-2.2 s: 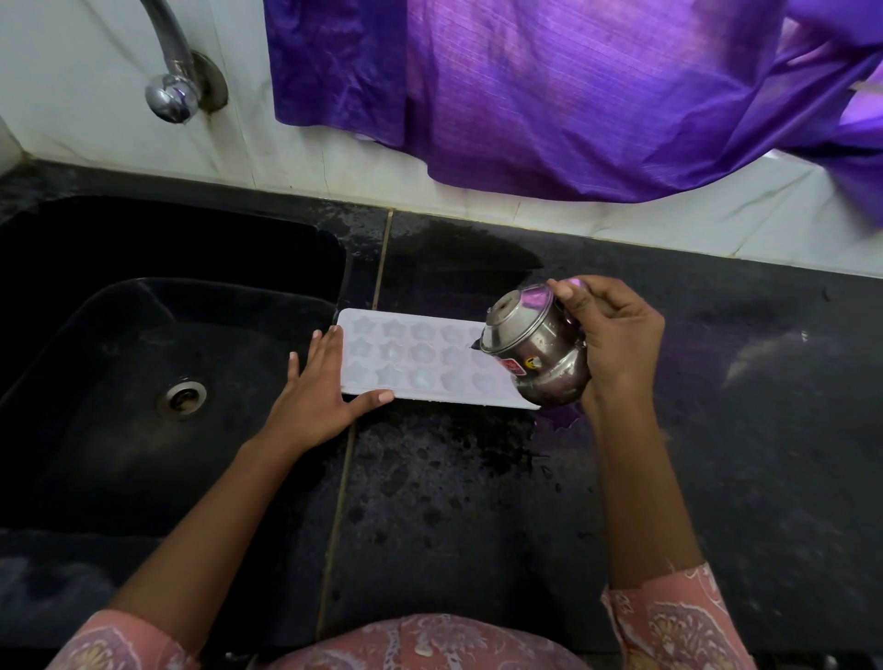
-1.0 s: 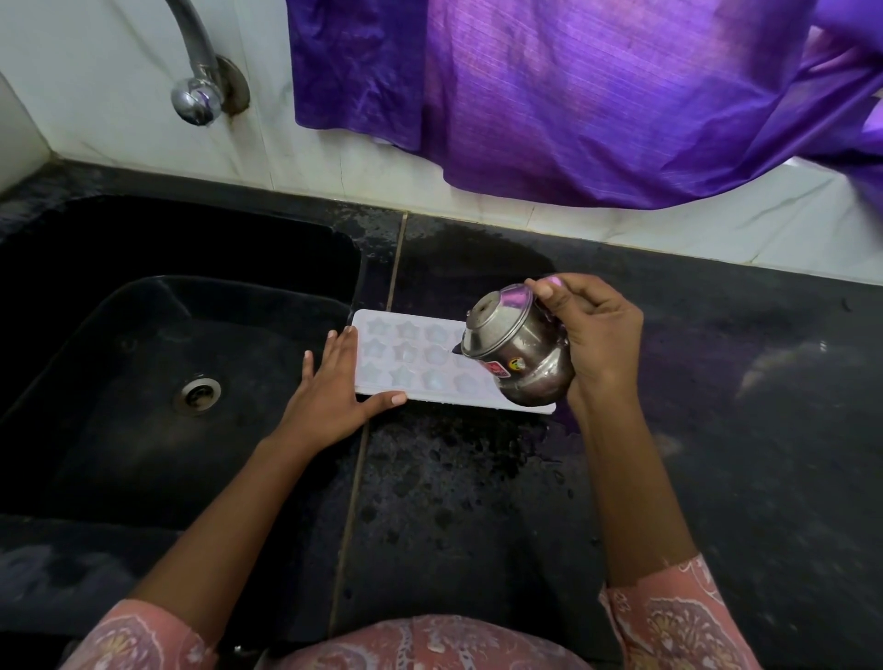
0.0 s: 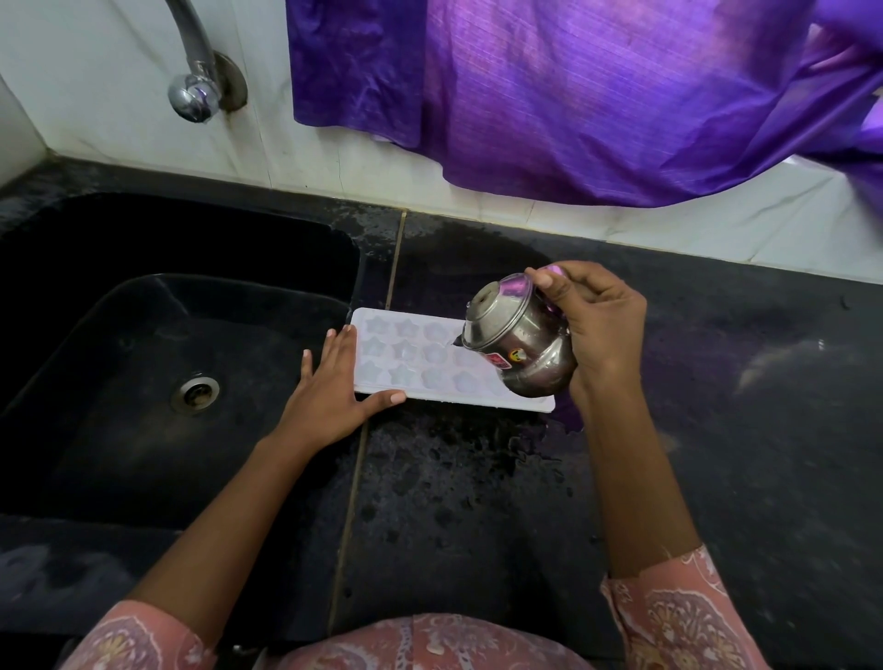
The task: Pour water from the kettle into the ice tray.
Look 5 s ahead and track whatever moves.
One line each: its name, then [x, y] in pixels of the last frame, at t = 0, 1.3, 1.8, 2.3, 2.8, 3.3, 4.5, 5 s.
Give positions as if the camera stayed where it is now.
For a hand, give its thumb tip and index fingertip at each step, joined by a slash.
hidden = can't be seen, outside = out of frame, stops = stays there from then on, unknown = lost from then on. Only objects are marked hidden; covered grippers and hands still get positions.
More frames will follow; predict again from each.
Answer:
small steel kettle: [520, 336] [503, 333] [476, 334] [473, 328] [476, 325] [466, 324] [429, 319] [429, 314]
right hand: [531, 277]/[544, 266] [521, 273]/[529, 270] [480, 275]/[493, 267] [476, 266]/[490, 257] [481, 263]/[495, 254] [478, 262]/[488, 256] [430, 259]/[441, 250] [431, 255]/[443, 246]

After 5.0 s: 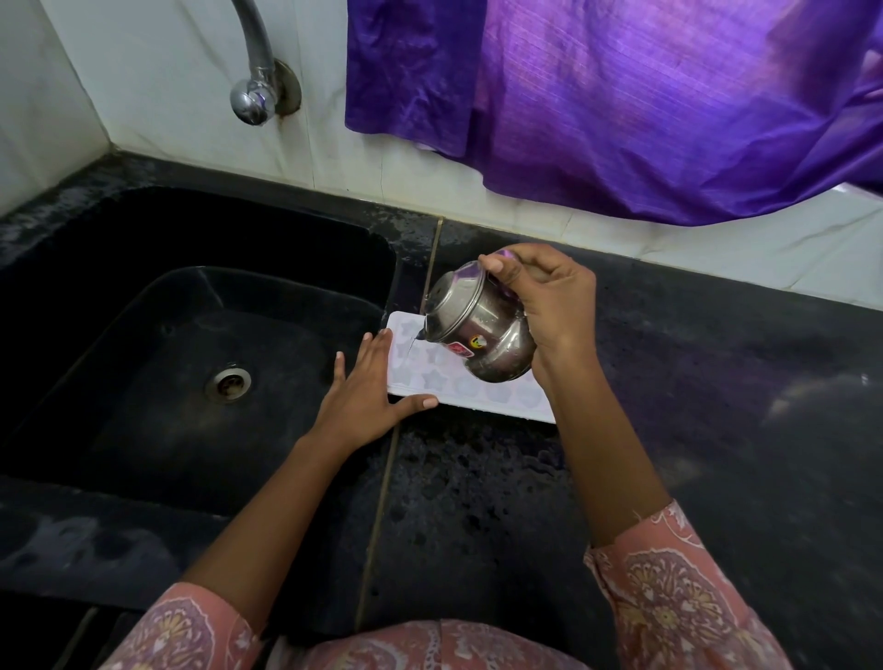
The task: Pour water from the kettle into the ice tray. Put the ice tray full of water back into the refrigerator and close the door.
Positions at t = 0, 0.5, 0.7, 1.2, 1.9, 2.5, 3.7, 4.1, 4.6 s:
small steel kettle: [479, 322] [481, 324] [481, 329] [484, 312] [488, 270] stops
white plastic ice tray: [473, 376] [473, 376] [473, 376] [473, 376] [473, 376] [473, 376] [476, 370] [474, 371] [454, 382]
left hand: [434, 394]/[386, 324] [435, 394]/[386, 323] [434, 394]/[382, 321] [473, 330]/[469, 286] [476, 286]/[465, 249] [470, 292]/[458, 253] [449, 407]/[396, 309] [438, 404]/[397, 316] [414, 427]/[365, 327]
right hand: [480, 264]/[493, 256] [492, 265]/[502, 261] [504, 270]/[508, 268] [534, 267]/[527, 265] [535, 253]/[539, 240] [521, 260]/[526, 248] [511, 424]/[574, 341] [503, 422]/[568, 338] [488, 439]/[557, 342]

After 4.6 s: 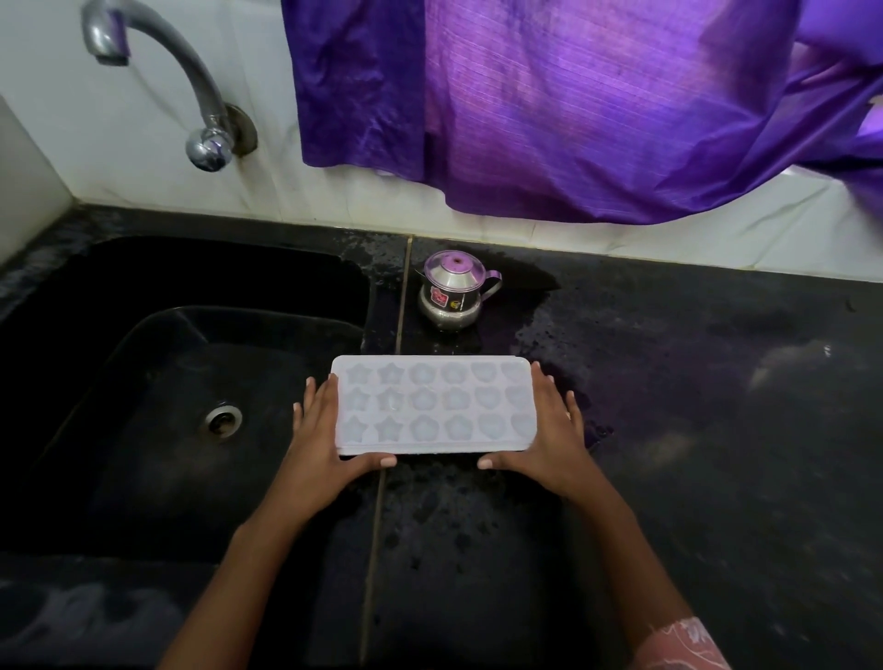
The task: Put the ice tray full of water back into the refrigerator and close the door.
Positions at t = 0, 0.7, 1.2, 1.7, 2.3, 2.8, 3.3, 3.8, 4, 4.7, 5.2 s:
white plastic ice tray: [435, 405] [326, 453] [185, 517] outside outside hidden hidden hidden hidden hidden hidden
left hand: [397, 459]/[342, 364] [262, 549]/[172, 444] [137, 642]/outside outside unknown
right hand: [470, 459]/[528, 356] [364, 521]/[412, 379] [256, 571]/[265, 397] outside/[109, 509] outside unknown

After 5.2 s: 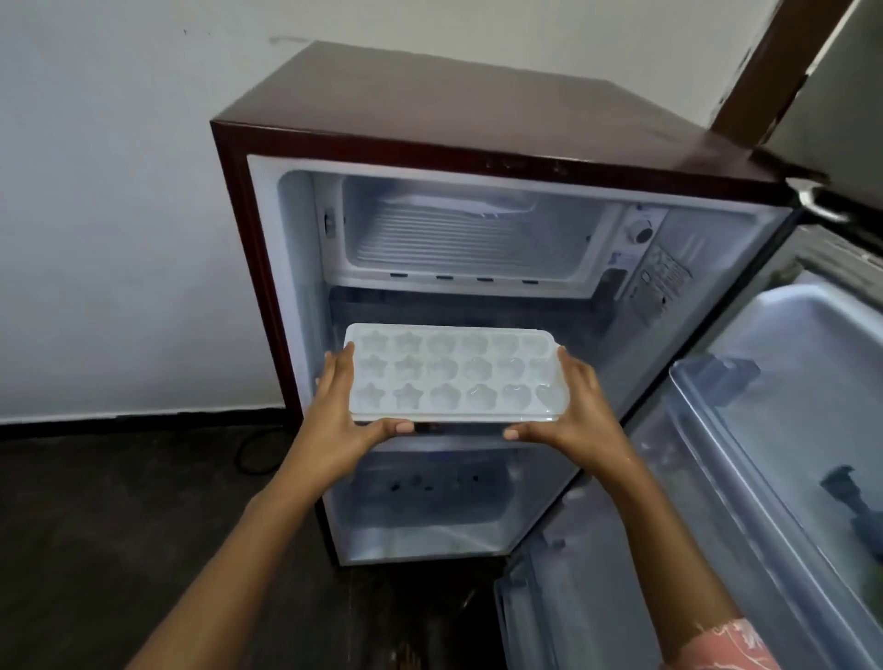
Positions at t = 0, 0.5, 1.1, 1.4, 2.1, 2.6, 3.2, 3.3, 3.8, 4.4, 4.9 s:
white plastic ice tray: [457, 373] [458, 278] [459, 242] stops
maroon refrigerator door: [752, 504] [752, 504] [752, 504] [752, 504] [752, 504] [752, 504] [752, 504] [752, 504] [752, 504] outside outside
left hand: [416, 420]/[358, 333] [426, 307]/[380, 242] [426, 261]/[400, 220] [425, 259]/[404, 224] [419, 270]/[387, 220] [427, 371]/[388, 316] [526, 600]/[457, 501] [559, 645]/[489, 541] outside unknown
right hand: [500, 434]/[537, 343] [495, 324]/[525, 258] [487, 274]/[510, 227] [486, 267]/[516, 222] [486, 277]/[511, 238] [468, 380]/[491, 330] [579, 594]/[617, 497] [627, 661]/[663, 547] outside unknown

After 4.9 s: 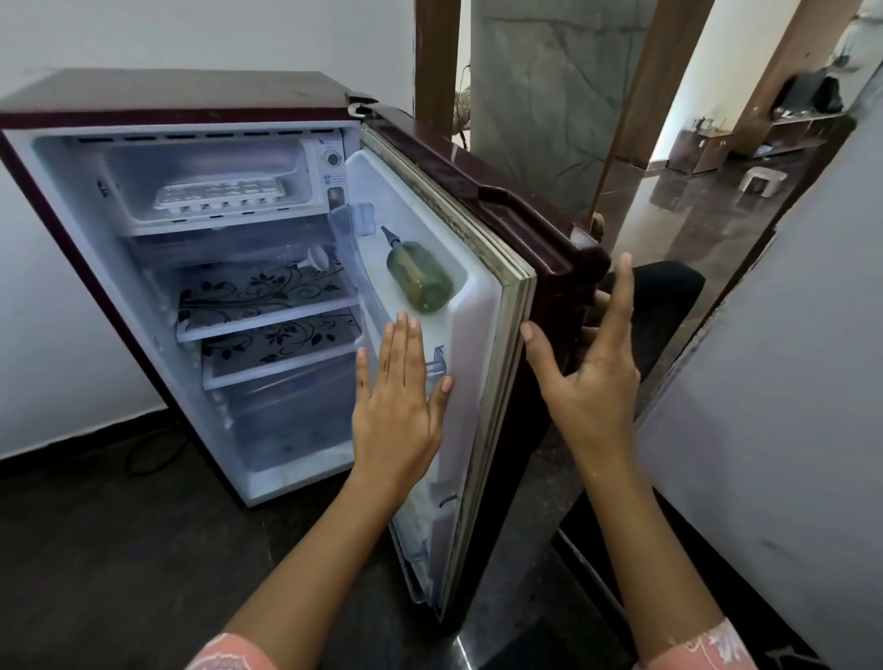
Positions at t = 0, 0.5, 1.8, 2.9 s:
maroon refrigerator door: [462, 359] [338, 337] [165, 272] [180, 245]
left hand: [443, 373]/[406, 318] [305, 368]/[275, 321] [92, 316]/outside [84, 275]/[15, 224]
right hand: [520, 323]/[623, 252] [362, 356]/[431, 289] [64, 286]/[35, 231] [53, 250]/[29, 197]

